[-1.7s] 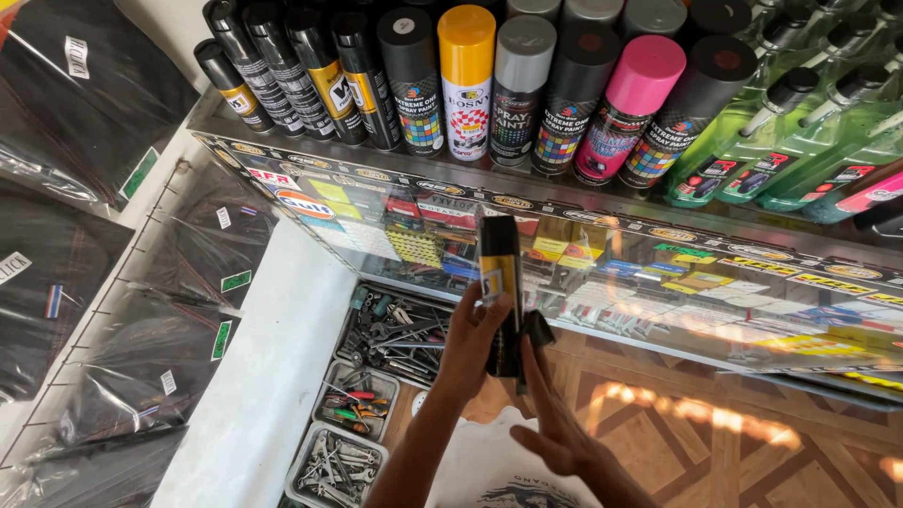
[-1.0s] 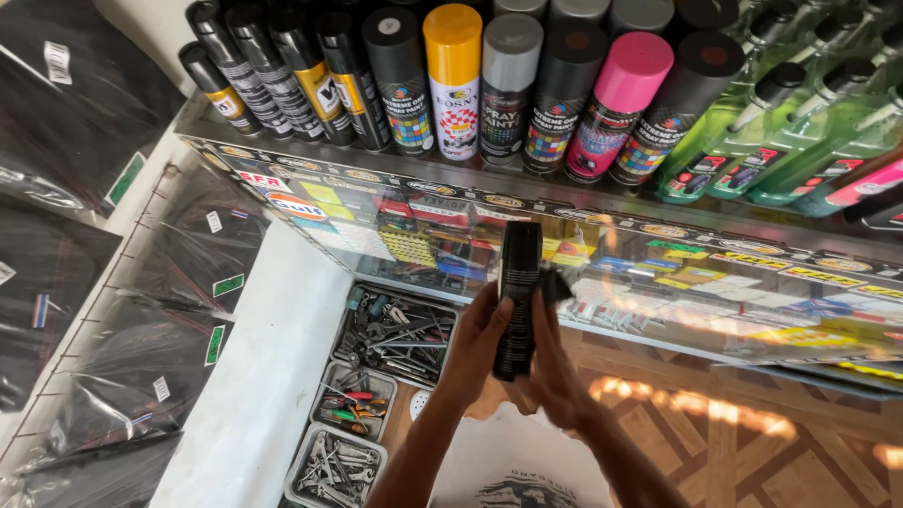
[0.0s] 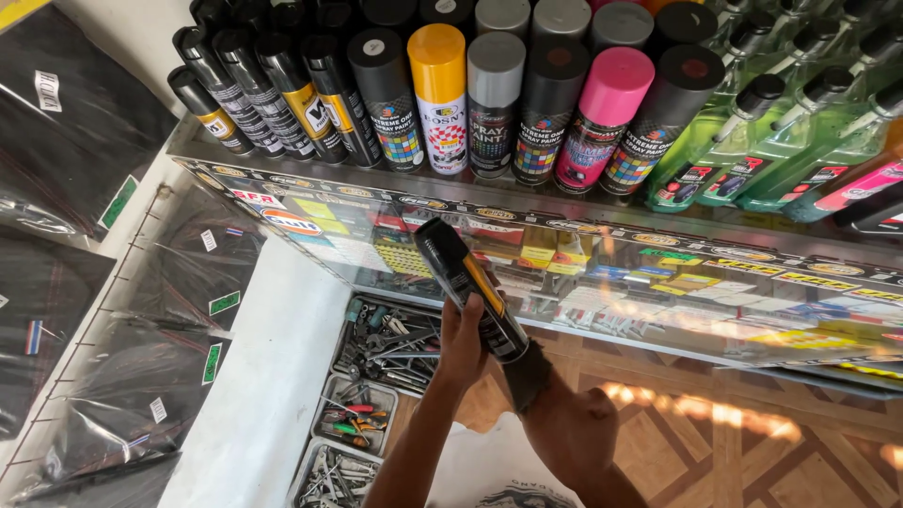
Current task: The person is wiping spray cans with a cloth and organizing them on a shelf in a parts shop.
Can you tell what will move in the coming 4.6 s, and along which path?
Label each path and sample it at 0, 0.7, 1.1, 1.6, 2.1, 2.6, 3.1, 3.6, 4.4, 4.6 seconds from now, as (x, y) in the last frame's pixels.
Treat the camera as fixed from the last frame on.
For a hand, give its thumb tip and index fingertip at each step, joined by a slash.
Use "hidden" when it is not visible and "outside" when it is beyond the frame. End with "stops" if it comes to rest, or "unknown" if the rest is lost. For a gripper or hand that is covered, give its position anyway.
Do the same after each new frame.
black and yellow spray can: (473, 291) (472, 287) (490, 301) (518, 306) (512, 303) (523, 297) (538, 326) (508, 343) (508, 351) (495, 333)
dark wiping cloth: (528, 377) (540, 361) (549, 363) (603, 379) (535, 307) (550, 277) (558, 259) (546, 300) (522, 287) (510, 264)
left hand: (480, 297)/(486, 269) (465, 283)/(485, 264) (506, 301)/(504, 289) (518, 349)/(495, 321) (509, 306)/(520, 280) (507, 305)/(516, 281) (522, 316)/(534, 294) (523, 347)/(526, 318) (498, 340)/(511, 310) (479, 333)/(491, 302)
right hand: (576, 406)/(522, 356) (514, 403)/(520, 353) (533, 373)/(538, 363) (623, 424)/(630, 426) (530, 353)/(538, 300) (500, 365)/(529, 288) (522, 326)/(560, 261) (514, 364)/(531, 306) (510, 361)/(525, 310) (482, 359)/(509, 296)

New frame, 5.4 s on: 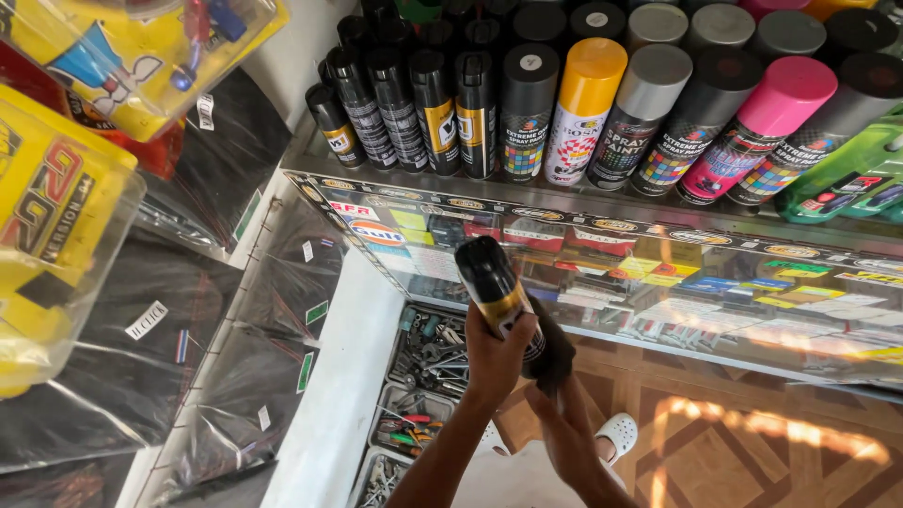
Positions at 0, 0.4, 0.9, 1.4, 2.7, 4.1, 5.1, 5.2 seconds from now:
black and yellow spray can: (502, 303) (476, 293) (470, 293) (508, 286) (444, 215) outside outside outside
dark wiping cloth: (552, 353) (518, 381) (549, 340) (512, 213) (533, 240) hidden hidden hidden
left hand: (529, 321)/(515, 294) (496, 315)/(483, 286) (486, 309)/(482, 283) (524, 297)/(526, 273) (474, 222)/(456, 194) outside (390, 23)/outside (388, 27)/outside
right hand: (530, 395)/(535, 331) (523, 419)/(496, 341) (553, 348)/(542, 328) (518, 261)/(522, 218) (547, 244)/(531, 227) unknown

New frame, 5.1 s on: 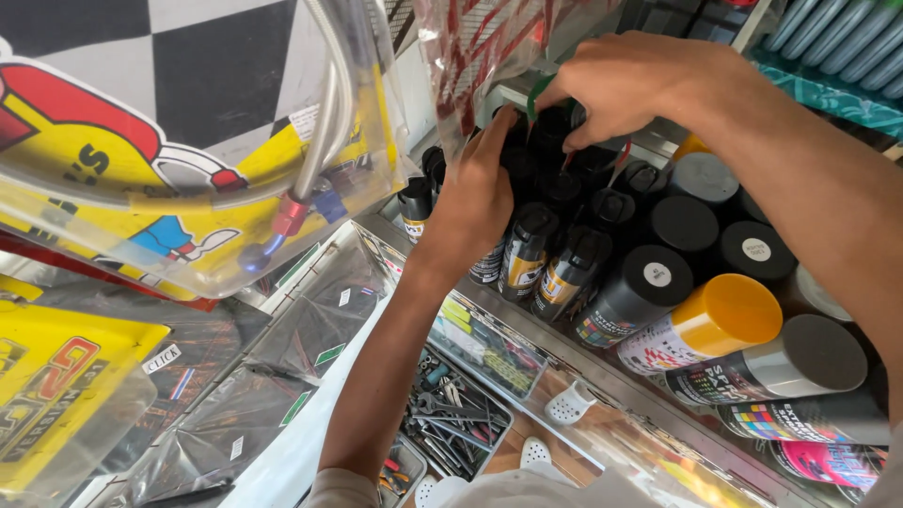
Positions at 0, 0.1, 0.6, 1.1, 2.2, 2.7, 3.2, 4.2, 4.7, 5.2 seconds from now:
black and yellow spray can: hidden hidden hidden hidden (637, 147) (582, 432) outside outside outside outside
dark wiping cloth: hidden hidden hidden hidden hidden (695, 438) outside outside outside outside
left hand: (491, 179)/(511, 108) (487, 181)/(508, 112) (488, 186)/(509, 118) (502, 185)/(517, 122) (616, 216)/(584, 112) (582, 492)/(600, 426) outside outside outside outside
right hand: (585, 148)/(553, 105) (581, 152)/(554, 108) (582, 153)/(549, 125) (578, 150)/(561, 107) unknown

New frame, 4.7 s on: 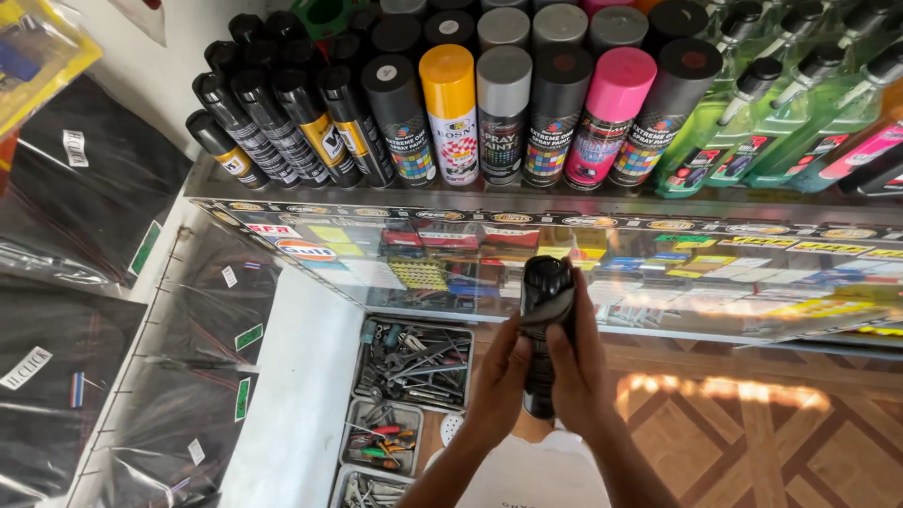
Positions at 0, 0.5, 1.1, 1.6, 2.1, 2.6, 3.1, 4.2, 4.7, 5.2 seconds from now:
black and yellow spray can: (545, 332) (571, 311) (610, 277) (593, 285) (561, 281) (561, 273) (556, 279) (570, 284) (587, 294) (580, 287)
dark wiping cloth: (553, 310) (587, 321) (628, 314) (602, 339) (574, 348) (584, 341) (577, 326) (581, 276) (599, 274) (592, 303)
left hand: (526, 343)/(533, 307) (561, 323)/(555, 291) (605, 296)/(599, 265) (588, 304)/(585, 276) (556, 299)/(558, 275) (563, 294)/(562, 267) (549, 301)/(557, 279) (564, 304)/(571, 281) (577, 314)/(587, 290) (568, 307)/(569, 275)
right hand: (554, 330)/(572, 273) (584, 340)/(591, 283) (624, 337)/(638, 260) (606, 354)/(615, 293) (585, 376)/(587, 306) (592, 368)/(595, 307) (587, 353)/(586, 280) (582, 303)/(589, 240) (598, 301)/(609, 235) (596, 316)/(598, 255)

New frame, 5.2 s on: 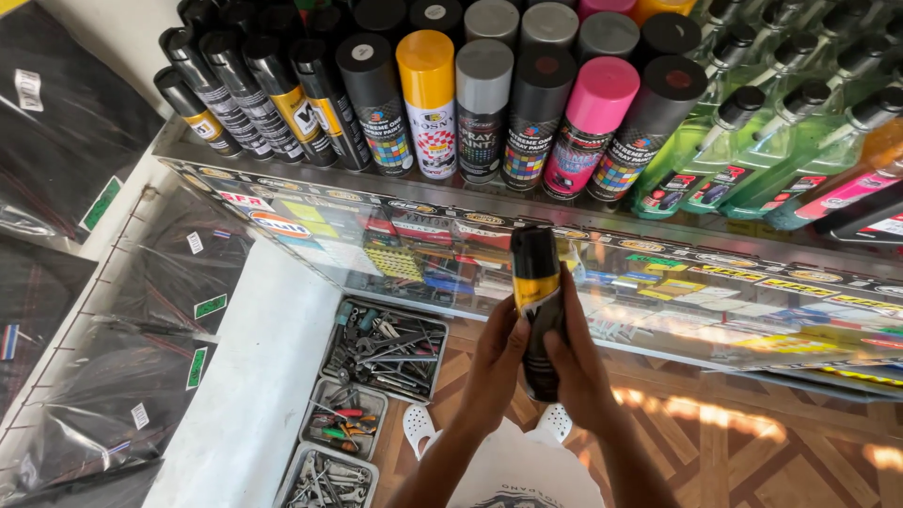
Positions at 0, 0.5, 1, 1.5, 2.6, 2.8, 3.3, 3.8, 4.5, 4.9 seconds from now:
black and yellow spray can: (539, 306) (520, 305) (493, 297) (498, 299) (485, 316) (458, 334) (406, 379) (506, 358) (496, 349) (500, 348)
dark wiping cloth: (547, 325) (524, 369) (510, 354) (514, 331) (516, 364) (512, 389) (657, 408) (527, 361) (539, 358) (536, 364)
left hand: (523, 325)/(531, 293) (511, 312)/(517, 290) (492, 306)/(483, 274) (479, 306)/(500, 286) (504, 324)/(492, 307) (474, 345)/(468, 328) (421, 385)/(413, 369) (497, 387)/(507, 347) (516, 380)/(523, 331) (520, 384)/(522, 335)
right hand: (550, 338)/(561, 276) (532, 391)/(543, 330) (517, 383)/(521, 322) (517, 354)/(525, 288) (528, 356)/(516, 352) (523, 374)/(510, 379) (644, 400)/(642, 398) (541, 369)/(529, 356) (551, 361)/(534, 338) (545, 369)/(525, 344)

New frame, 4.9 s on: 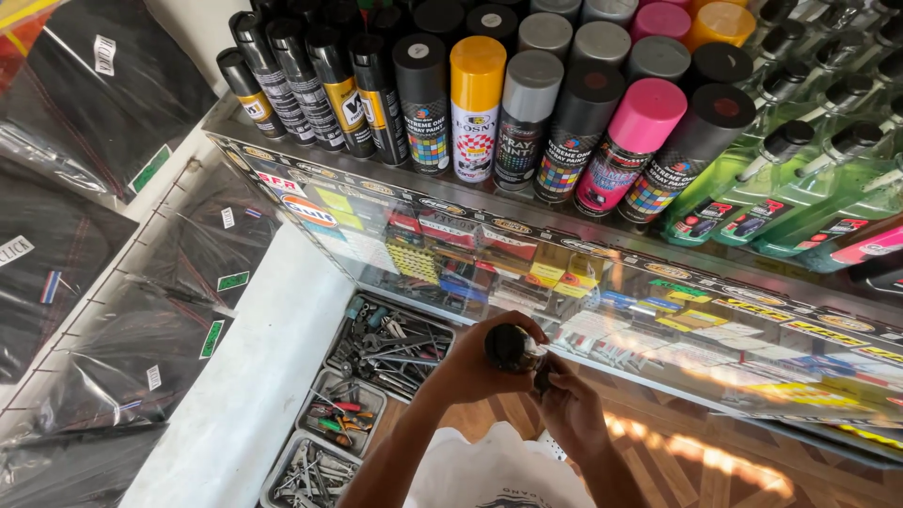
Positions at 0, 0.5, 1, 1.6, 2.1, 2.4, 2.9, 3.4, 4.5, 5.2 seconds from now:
black and yellow spray can: (514, 350) (513, 342) (521, 334) (524, 321) (533, 330) (543, 359) (526, 343) (518, 352) (461, 304) (390, 262)
dark wiping cloth: (545, 374) (552, 380) (544, 376) (598, 391) (549, 332) (511, 340) (574, 293) (530, 310) (485, 269) (433, 310)
left hand: (529, 388)/(536, 340) (530, 380)/(538, 336) (532, 365)/(526, 318) (538, 346)/(521, 312) (542, 361)/(520, 331) (552, 400)/(560, 355) (540, 375)/(514, 336) (534, 386)/(508, 342) (468, 348)/(446, 270) (415, 283)/(396, 241)
right hand: (553, 379)/(535, 352) (561, 369)/(551, 361) (546, 379)/(538, 358) (618, 414)/(620, 419) (530, 365)/(558, 291) (546, 369)/(554, 283) (523, 397)/(542, 325) (520, 348)/(524, 311) (473, 382)/(473, 307) (423, 322)/(426, 301)

